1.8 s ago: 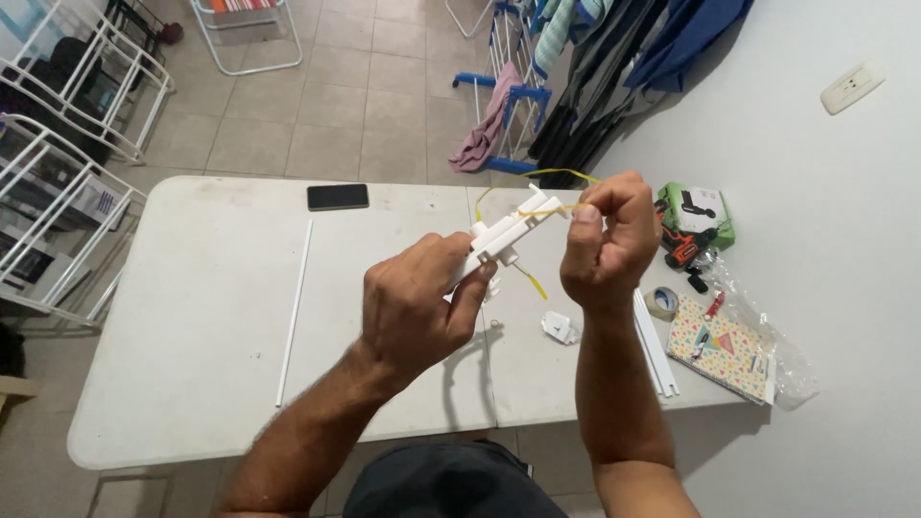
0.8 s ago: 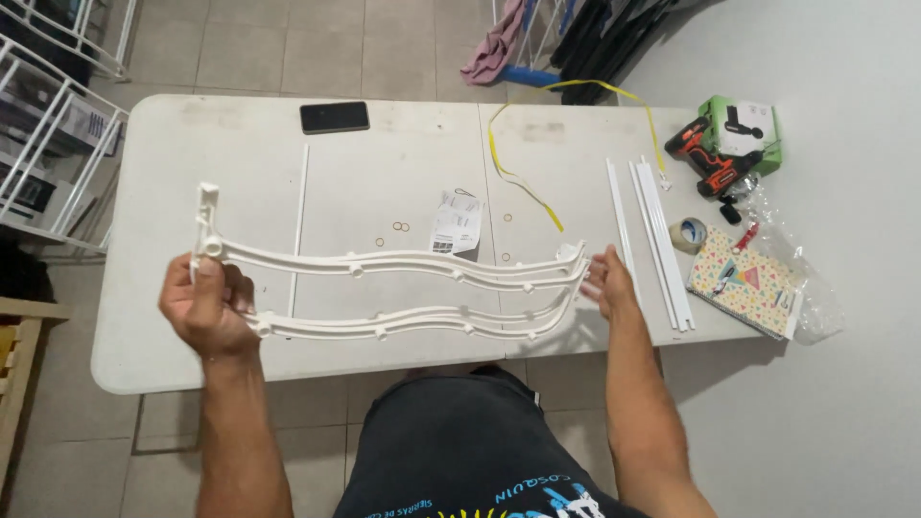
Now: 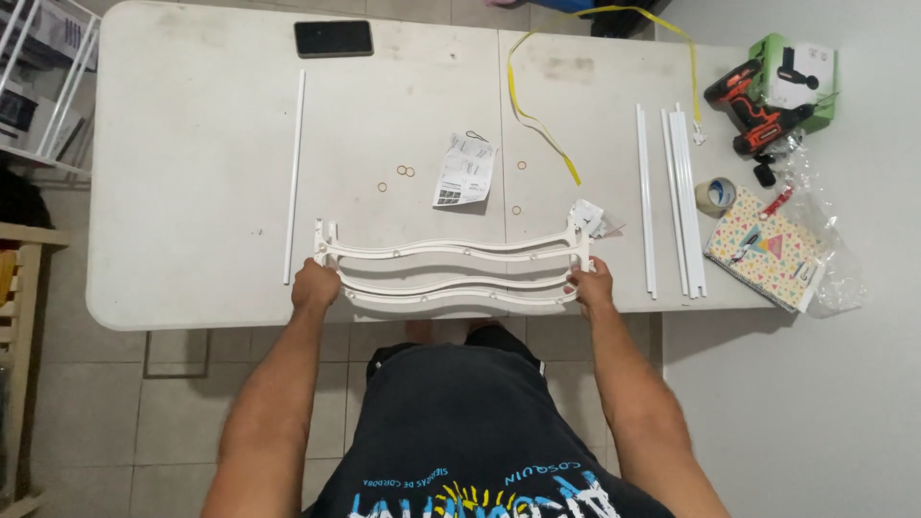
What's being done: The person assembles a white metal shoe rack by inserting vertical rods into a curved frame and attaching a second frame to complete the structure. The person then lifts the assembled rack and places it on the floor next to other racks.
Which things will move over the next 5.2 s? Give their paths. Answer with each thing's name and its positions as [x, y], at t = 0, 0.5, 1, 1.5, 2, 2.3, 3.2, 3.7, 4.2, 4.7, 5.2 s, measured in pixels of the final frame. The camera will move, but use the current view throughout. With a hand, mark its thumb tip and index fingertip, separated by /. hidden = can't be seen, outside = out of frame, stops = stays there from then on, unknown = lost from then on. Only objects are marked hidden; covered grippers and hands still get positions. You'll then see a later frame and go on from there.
white curved plastic side frame: [449, 270] [279, 170] [216, 212] stops
white curved plastic side frame: [452, 282] [456, 273] [462, 267] [444, 272] [549, 166] [529, 234] [472, 246] [466, 266] [483, 263] stops
white metal rod: [645, 201] [645, 201] [645, 201] [645, 201] [645, 201] [645, 201] [645, 201] [645, 201] [658, 190] [687, 151] [853, 178]
white metal rod: hidden hidden hidden hidden hidden hidden hidden hidden [649, 195] [637, 142] [560, 123]
left hand: [323, 268]/[316, 268] [193, 318]/[202, 320] [202, 339]/[213, 338] [295, 358]/[293, 355] [384, 254]/[408, 251] [348, 241]/[371, 239] [354, 251]/[339, 240] [353, 280]/[325, 270] [417, 347]/[400, 348] [567, 243]/[556, 234] [547, 200]/[548, 202]
right hand: [573, 269]/[588, 257] [564, 253]/[566, 239] [506, 302]/[506, 276] [482, 303]/[481, 294] [483, 203]/[475, 210] [510, 255]/[510, 256] [558, 267]/[558, 266] [564, 294]/[576, 290] [642, 243]/[657, 235] [674, 219]/[659, 214] [679, 220]/[679, 225]

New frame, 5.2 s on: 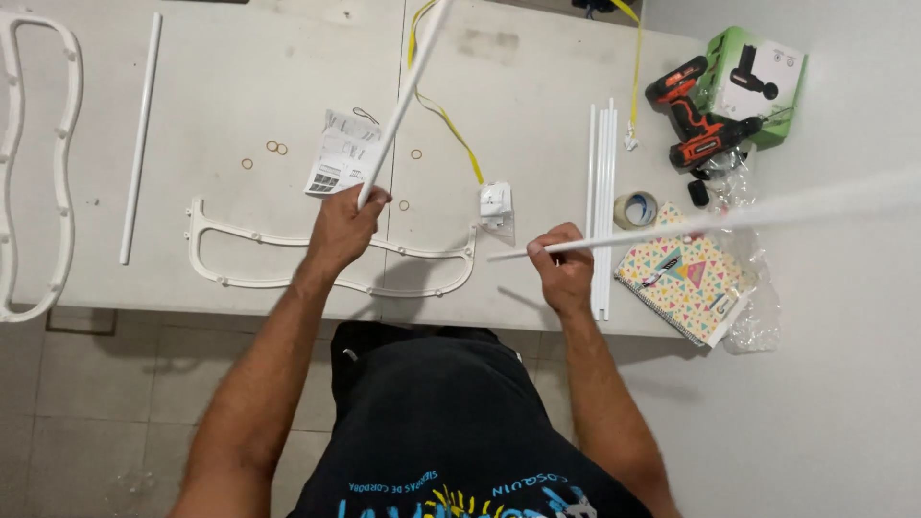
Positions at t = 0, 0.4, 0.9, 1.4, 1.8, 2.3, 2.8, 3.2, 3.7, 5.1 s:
white curved plastic side frame: [331, 263] [324, 258] [317, 253] [312, 257] [313, 257] [315, 257] [306, 263] [306, 263] [324, 265] [322, 258]
white metal rod: [691, 226] [561, 322] [533, 329] [514, 320] [540, 249] [523, 246] stops
white metal rod: [400, 108] [395, 213] [369, 227] [361, 228] [360, 227] [360, 227] [321, 193] [402, 375] [443, 369] [472, 303]
left hand: [381, 200]/[387, 202] [389, 252]/[392, 247] [391, 247]/[392, 240] [389, 246]/[391, 239] [390, 248]/[392, 241] [391, 248]/[391, 240] [367, 236]/[380, 229] [375, 280]/[385, 255] [400, 253]/[409, 247] [401, 241]/[408, 244]
right hand: [531, 241]/[532, 247] [497, 259]/[494, 281] [480, 262]/[490, 290] [465, 258]/[479, 279] [474, 235]/[479, 257] [464, 237]/[477, 253] [440, 296]/[449, 280] [391, 302]/[390, 299] [446, 303]/[438, 322] [433, 294]/[446, 283]

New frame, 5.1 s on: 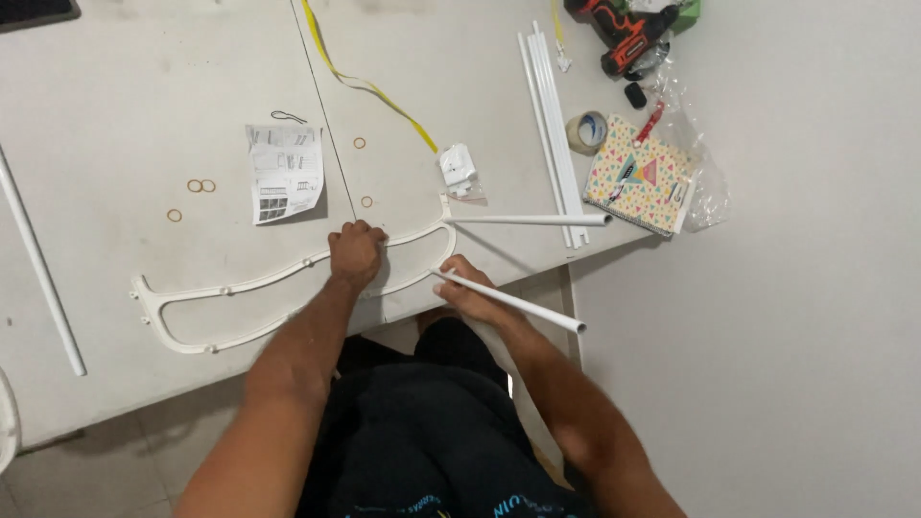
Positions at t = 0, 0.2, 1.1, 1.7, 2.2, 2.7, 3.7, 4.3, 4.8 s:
white curved plastic side frame: [299, 288] [301, 281] [315, 287] [315, 287] [315, 287] [306, 287] [300, 286] [294, 289] [282, 307]
white metal rod: hidden hidden [587, 155] [499, 331] [263, 324] [434, 412] [425, 253] [427, 262] [432, 264]
white metal rod: hidden hidden [572, 156] [342, 371] [148, 336] [292, 251] [287, 233] [282, 201] [257, 277]
white metal rod: hidden hidden [538, 158] [261, 284] [216, 254] [318, 229] [317, 226] [314, 186] [221, 229]
left hand: [374, 242]/[380, 241] [373, 253]/[371, 242] [379, 352]/[363, 348] [444, 375]/[439, 338] [272, 318]/[291, 329] [307, 275]/[307, 259] [300, 261]/[302, 259] [297, 257]/[302, 254] [247, 275]/[266, 264]
right hand: [437, 289]/[443, 273] [524, 252]/[531, 228] [555, 195]/[550, 197] [546, 397]/[540, 385] [379, 379]/[372, 370] [391, 294]/[389, 304] [374, 238]/[379, 253] [362, 264]/[391, 242] [299, 316]/[306, 318]

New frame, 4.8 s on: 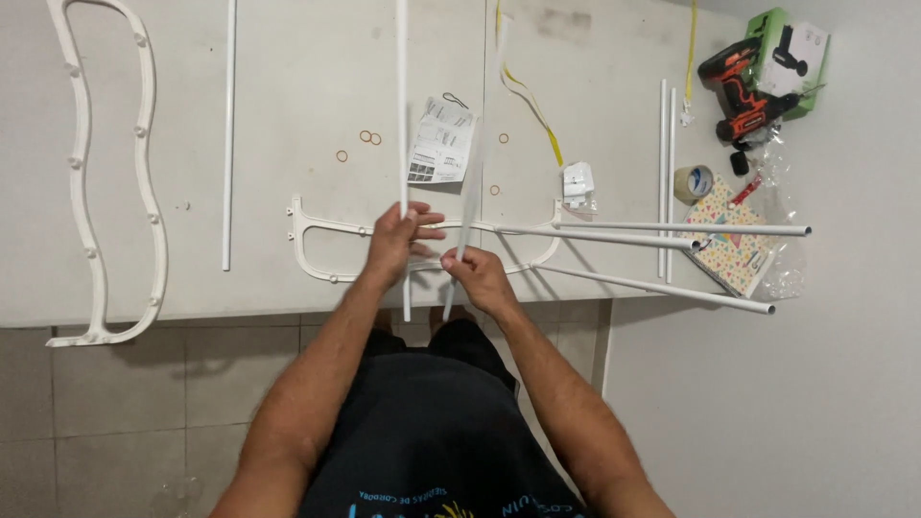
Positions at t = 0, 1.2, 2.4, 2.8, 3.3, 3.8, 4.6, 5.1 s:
white metal rod: [468, 201] [534, 341] [570, 292] stops
white metal rod: [404, 165] [430, 183] [436, 187] [436, 367] [479, 273] [491, 269] [470, 251] [489, 230]
left hand: [412, 210]/[425, 208] [420, 224]/[419, 221] [456, 262]/[461, 254] [389, 236]/[392, 225] [393, 228]/[391, 225] [393, 226]/[389, 225] [392, 225]/[389, 224] [384, 227]/[380, 210]
right hand: [441, 259]/[442, 264] [485, 278]/[485, 303] [435, 291]/[440, 298] [420, 272]/[424, 268] [439, 228]/[435, 230] [452, 229]/[439, 234] [436, 219]/[437, 234] [508, 351]/[509, 339]

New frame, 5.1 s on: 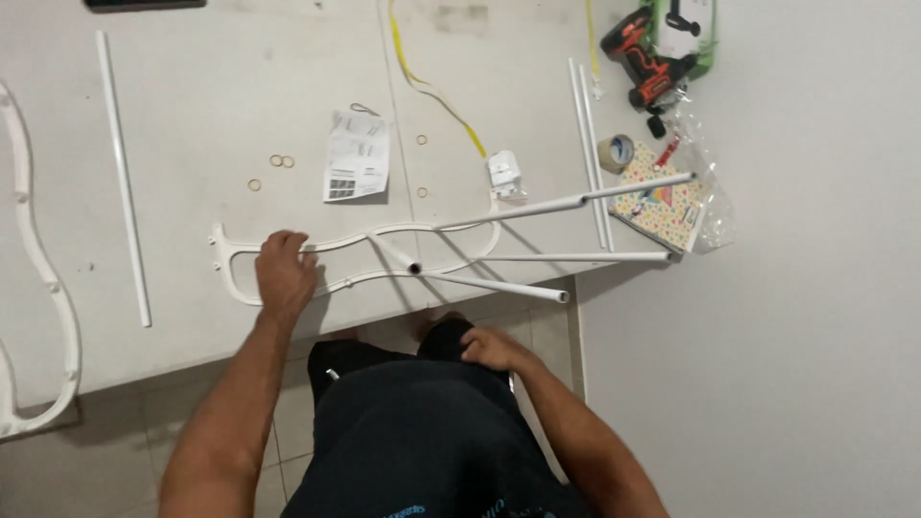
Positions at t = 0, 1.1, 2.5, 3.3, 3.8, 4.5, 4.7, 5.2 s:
white curved plastic side frame: [360, 256] [370, 253] [370, 253] [354, 248] [343, 245] [292, 242] [327, 248] [352, 245]
white metal rod: [586, 154] [589, 158] [460, 450] [364, 350] [391, 315] [292, 294] stops
white metal rod: [596, 158] [618, 163] [154, 291] [215, 162] [193, 145] [113, 355] [133, 362] [176, 288]
left hand: [311, 254]/[304, 237] [365, 423]/[354, 423] [220, 372]/[232, 368] [247, 241]/[259, 248] [242, 238]/[255, 249] [184, 263]/[222, 246] [244, 252]/[251, 243] [290, 244]/[294, 242]
right hand: [463, 353]/[463, 340] [591, 231]/[586, 222] [359, 364]/[356, 355] [339, 273]/[337, 300] [348, 269]/[345, 288] [230, 302]/[217, 302] [266, 275]/[260, 289] [282, 251]/[279, 274]

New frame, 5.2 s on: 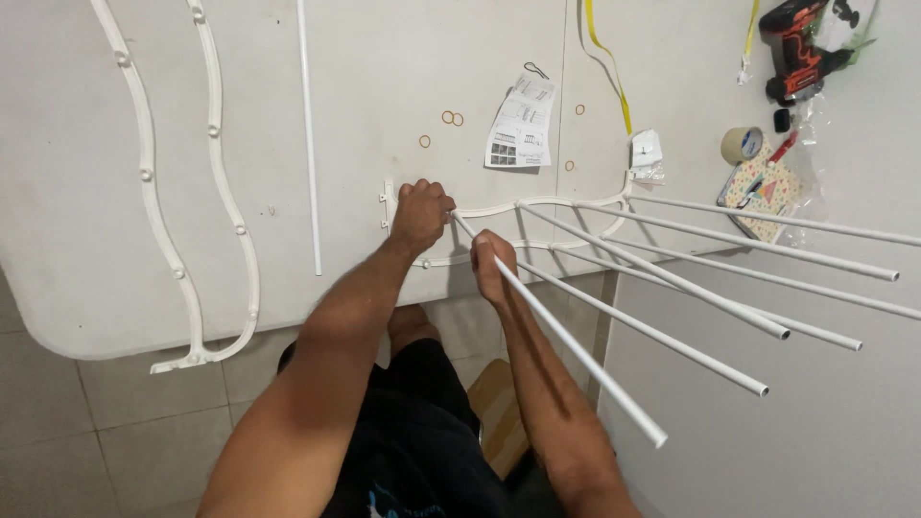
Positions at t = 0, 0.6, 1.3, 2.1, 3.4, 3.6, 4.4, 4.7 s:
white curved plastic side frame: [508, 224] [512, 231] [515, 249] [509, 229] [496, 221] stops
white metal rod: [555, 325] [583, 274] [562, 269] stops
white metal rod: [309, 137] [309, 137] [429, 164] [519, 393] [540, 328] [528, 338] [510, 320] [509, 302]
left hand: [447, 214]/[449, 212] [433, 204]/[435, 204] [413, 312]/[407, 307] [422, 263]/[419, 260] [405, 250]/[400, 247] [406, 255]/[401, 247] stops
right hand: [481, 237]/[473, 259] [478, 219]/[476, 234] [392, 331]/[392, 294] [443, 294]/[436, 303] [462, 286]/[450, 282] [457, 280]/[446, 291] [429, 261]/[434, 295] [423, 258]/[431, 293]

